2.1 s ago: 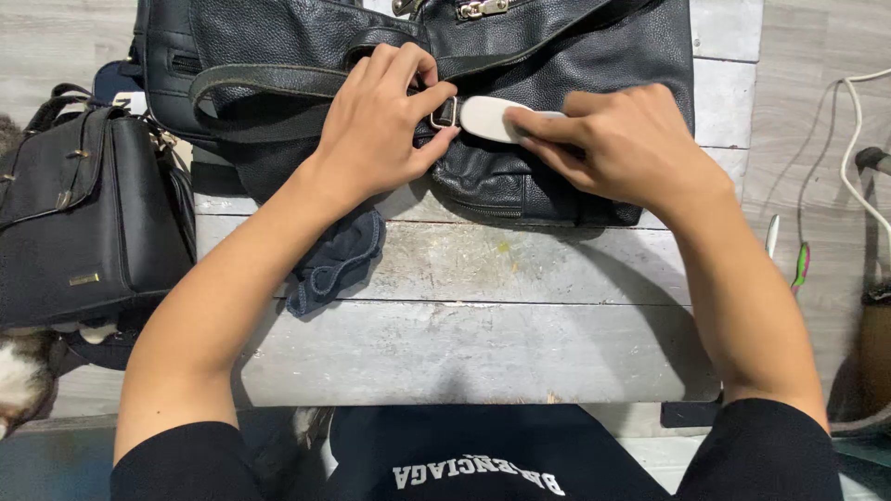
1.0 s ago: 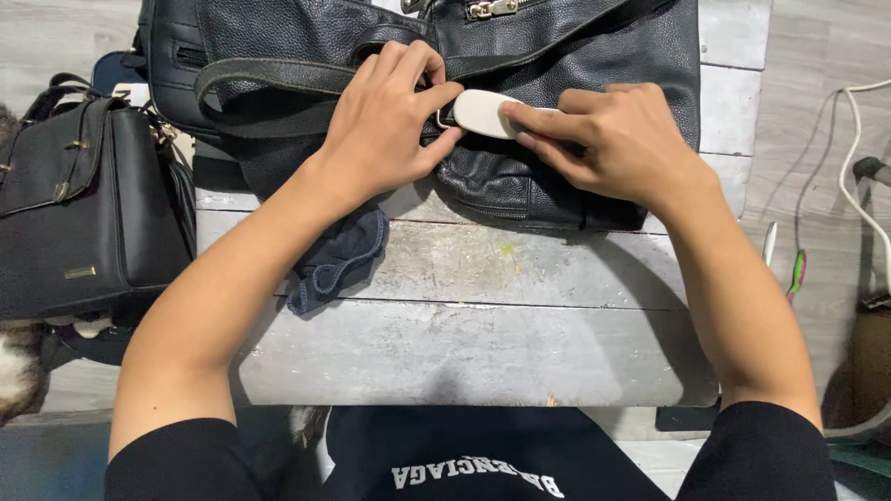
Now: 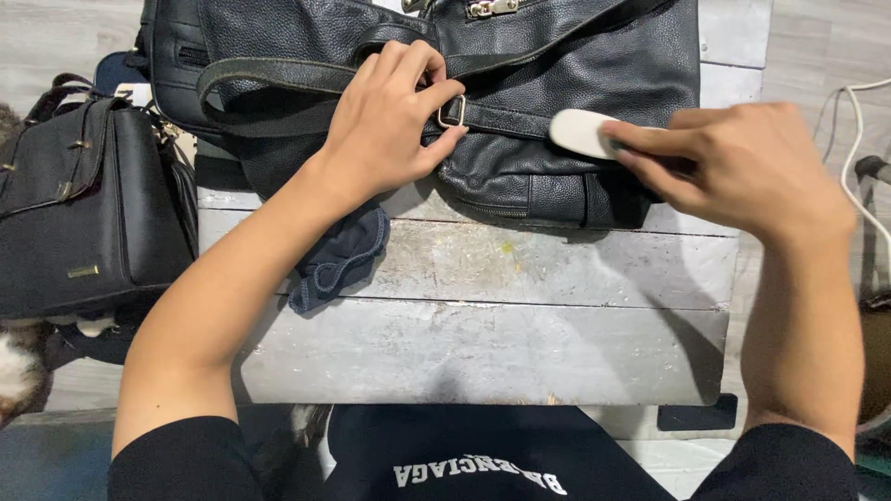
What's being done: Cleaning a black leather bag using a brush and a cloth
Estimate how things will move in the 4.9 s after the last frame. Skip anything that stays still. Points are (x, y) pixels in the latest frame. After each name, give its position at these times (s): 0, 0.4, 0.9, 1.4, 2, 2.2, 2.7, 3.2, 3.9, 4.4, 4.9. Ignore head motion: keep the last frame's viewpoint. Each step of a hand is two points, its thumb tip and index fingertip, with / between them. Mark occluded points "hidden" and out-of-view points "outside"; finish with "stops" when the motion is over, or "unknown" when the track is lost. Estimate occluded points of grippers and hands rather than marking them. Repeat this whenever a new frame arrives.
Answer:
white cleaning brush: (610, 136) (517, 121) (515, 117) (521, 115) (480, 122) (497, 111) (500, 116) (493, 122) (490, 125) (496, 109) (503, 91)
black leather backpack: (493, 86) (489, 85) (491, 83) (493, 81) (490, 83) (492, 78) (492, 79) (494, 82) (494, 82) (498, 76) (506, 64)
left hand: (463, 129)/(456, 91) (460, 130)/(453, 93) (462, 127)/(455, 93) (462, 127)/(458, 90) (447, 131)/(452, 90) (452, 129)/(451, 84) (450, 134)/(452, 86) (446, 137)/(450, 70) (447, 142)/(451, 65) (450, 132)/(449, 65) (459, 126)/(449, 65)
right hand: (629, 159)/(606, 121) (532, 141)/(511, 111) (530, 136)/(508, 106) (535, 136)/(515, 106) (495, 143)/(470, 111) (514, 133)/(491, 101) (515, 139)/(492, 108) (507, 141)/(483, 115) (507, 146)/(480, 120) (513, 130)/(491, 103) (514, 113)/(498, 83)

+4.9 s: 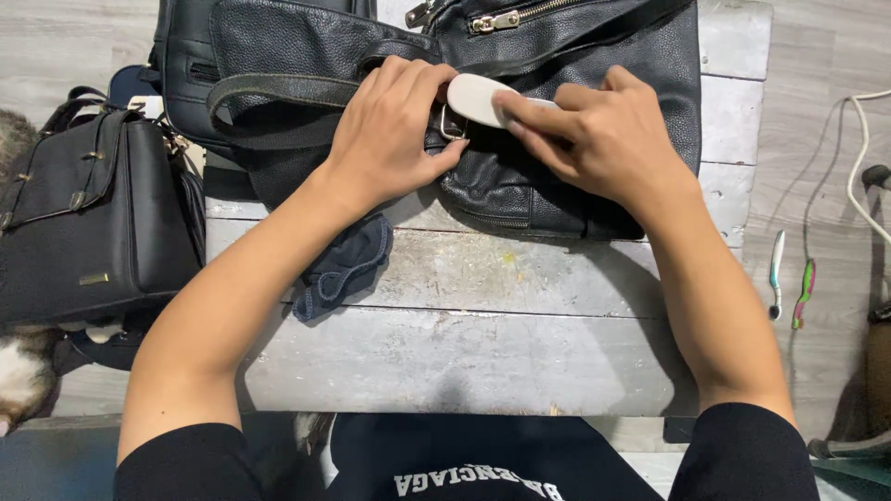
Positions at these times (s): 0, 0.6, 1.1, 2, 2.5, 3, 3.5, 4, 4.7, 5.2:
white cleaning brush: (504, 106) (531, 148) (523, 129) (557, 130) (554, 104) (529, 106) (574, 99) (577, 81) (423, 105) (552, 107)
black leather backpack: (507, 79) (497, 97) (501, 94) (499, 95) (483, 95) (469, 98) (484, 99) (486, 98) (475, 77) (475, 101)
left hand: (461, 139)/(451, 81) (463, 140)/(452, 85) (464, 136)/(457, 103) (470, 142)/(445, 92) (373, 131)/(353, 82) (351, 155)/(346, 114) (270, 15)/(268, 24) (231, 70)/(205, 58) (214, 67)/(204, 53) (214, 55)/(202, 39)
right hand: (515, 127)/(499, 98) (550, 165)/(522, 143) (536, 153)/(512, 122) (564, 154)/(549, 121) (569, 133)/(556, 95) (534, 148)/(562, 99) (578, 137)/(614, 123) (575, 116)/(608, 96) (441, 131)/(439, 87) (558, 139)/(611, 109)

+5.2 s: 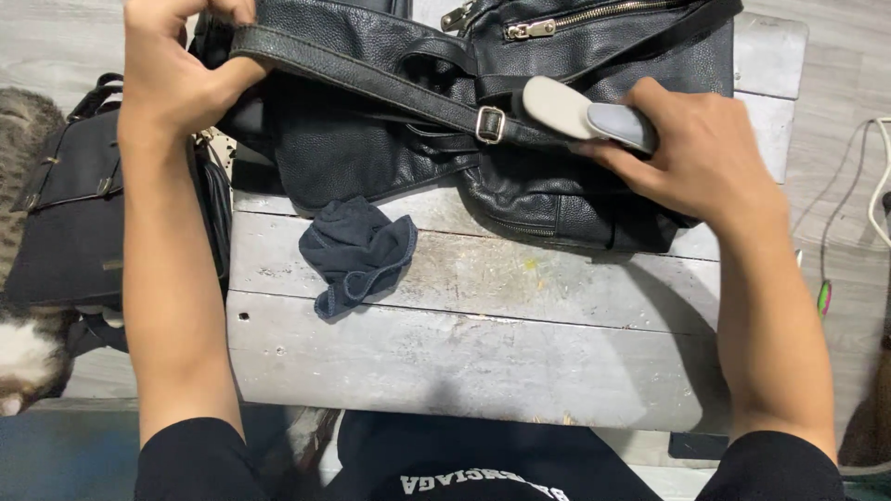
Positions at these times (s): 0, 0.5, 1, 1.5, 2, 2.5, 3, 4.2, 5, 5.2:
white cleaning brush: (585, 117) (639, 92) (835, 81) (769, 93) (786, 64) (583, 106) (583, 120) (675, 121) (569, 139) (580, 130)
black leather backpack: (510, 107) (518, 110) (539, 107) (537, 105) (553, 107) (522, 127) (524, 103) (531, 108) (524, 105) (522, 104)
left hand: (253, 50)/(244, 34) (389, 98)/(375, 56) (504, 109)/(522, 75) (391, 95)/(421, 52) (491, 148)/(507, 123) (515, 208)/(504, 133) (468, 109)/(477, 107) (475, 145)/(496, 137) (461, 123)/(461, 141) (462, 125)/(466, 138)
right hand: (589, 149)/(645, 121) (632, 148)/(669, 130) (776, 150)/(823, 140) (727, 159)/(768, 155) (731, 89)/(798, 97) (587, 140)/(598, 91) (623, 86)/(648, 114) (679, 164)/(709, 127) (582, 152)/(565, 120) (594, 140)/(583, 114)

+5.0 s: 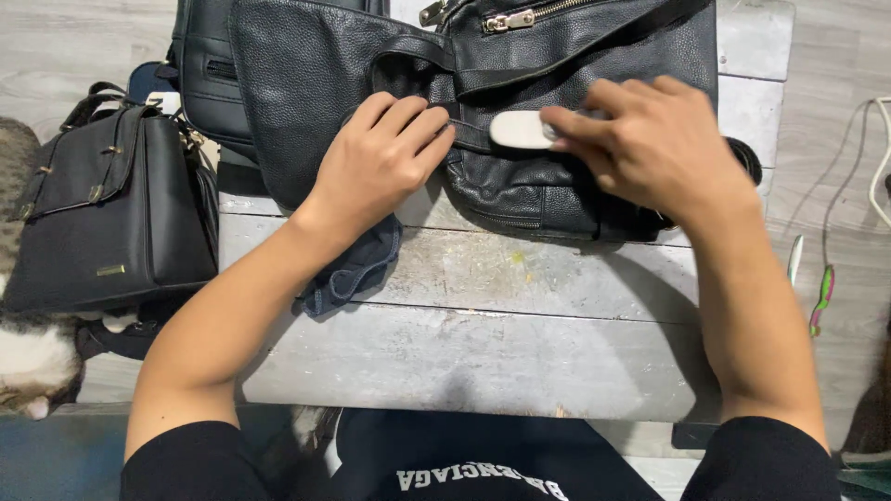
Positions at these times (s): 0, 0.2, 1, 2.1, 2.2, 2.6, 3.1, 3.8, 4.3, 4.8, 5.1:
white cleaning brush: (548, 131) (558, 122) (566, 130) (541, 138) (565, 134) (600, 126) (664, 122) (504, 147) (506, 132) (526, 117) (584, 109)
left hand: (434, 119)/(436, 137) (436, 121)/(441, 133) (446, 124)/(451, 131) (446, 122)/(447, 135) (446, 121)/(448, 134) (416, 130)/(388, 86) (415, 138)/(439, 99) (429, 145)/(452, 120) (452, 141)/(456, 109) (458, 142)/(452, 114) (460, 141)/(451, 115)
right hand: (561, 144)/(543, 113) (572, 131)/(561, 105) (591, 147)/(572, 119) (552, 153)/(534, 124) (584, 152)/(564, 117) (591, 155)/(628, 124) (719, 145)/(688, 95) (511, 169)/(512, 128) (518, 152)/(504, 101) (542, 136)/(530, 91) (600, 119)/(585, 95)

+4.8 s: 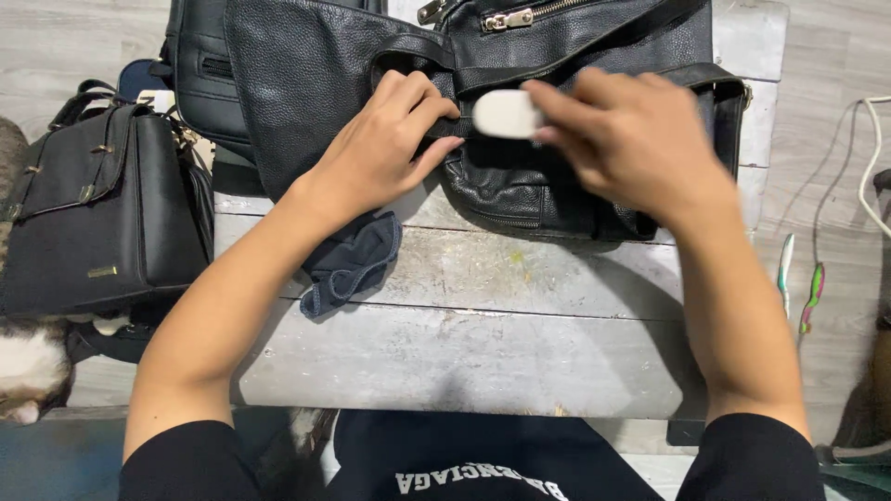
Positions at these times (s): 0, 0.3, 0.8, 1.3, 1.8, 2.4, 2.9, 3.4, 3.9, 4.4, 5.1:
white cleaning brush: (526, 116) (584, 108) (577, 114) (575, 114) (565, 116) (597, 105) (595, 105) (530, 167) (605, 127) (638, 162) (522, 113)
black leather backpack: (491, 85) (495, 98) (495, 101) (494, 99) (494, 99) (496, 98) (499, 99) (508, 91) (507, 100) (501, 100) (500, 84)
left hand: (458, 141)/(452, 113) (460, 140)/(451, 114) (460, 142)/(452, 118) (461, 141)/(452, 118) (458, 141)/(452, 118) (458, 140)/(452, 117) (458, 139)/(456, 111) (480, 149)/(507, 106) (469, 130)/(490, 101) (471, 139)/(480, 117) (469, 143)/(475, 118)
right hand: (542, 135)/(530, 90) (600, 118)/(584, 94) (605, 125)/(577, 98) (601, 128)/(570, 96) (590, 133)/(557, 98) (627, 119)/(594, 92) (627, 120)/(589, 80) (543, 163)/(512, 114) (648, 125)/(616, 95) (684, 113)/(661, 127) (528, 132)/(515, 82)

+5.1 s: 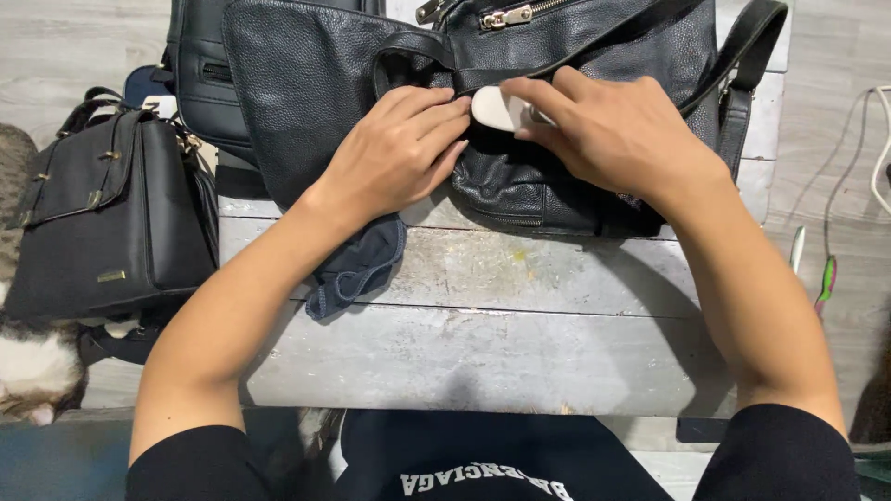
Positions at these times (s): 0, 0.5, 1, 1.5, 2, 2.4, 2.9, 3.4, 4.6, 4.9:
white cleaning brush: (518, 111) (500, 108) (588, 110) (612, 121) (614, 125) (489, 104) (625, 125) (611, 117) (480, 303) (452, 288)
dark blue cloth: (356, 266) (356, 266) (356, 266) (356, 266) (356, 266) (356, 266) (356, 266) (356, 266) (380, 252) (382, 221)
black leather backpack: (496, 84) (500, 80) (497, 101) (495, 100) (497, 100) (501, 79) (501, 98) (500, 97) (509, 103) (509, 103)
left hand: (466, 143)/(471, 118) (463, 134)/(454, 132) (459, 140)/(474, 115) (462, 138)/(470, 118) (462, 133)/(469, 119) (464, 135)/(449, 135) (461, 134)/(464, 111) (460, 135)/(470, 119) (373, 266)/(380, 217) (377, 216)/(397, 175)
right hand: (524, 131)/(511, 81) (512, 126)/(487, 84) (598, 123)/(580, 90) (620, 134)/(604, 101) (622, 142)/(607, 108) (500, 127)/(481, 82) (632, 142)/(620, 108) (626, 136)/(606, 96) (490, 325)/(463, 285) (489, 305)/(466, 292)

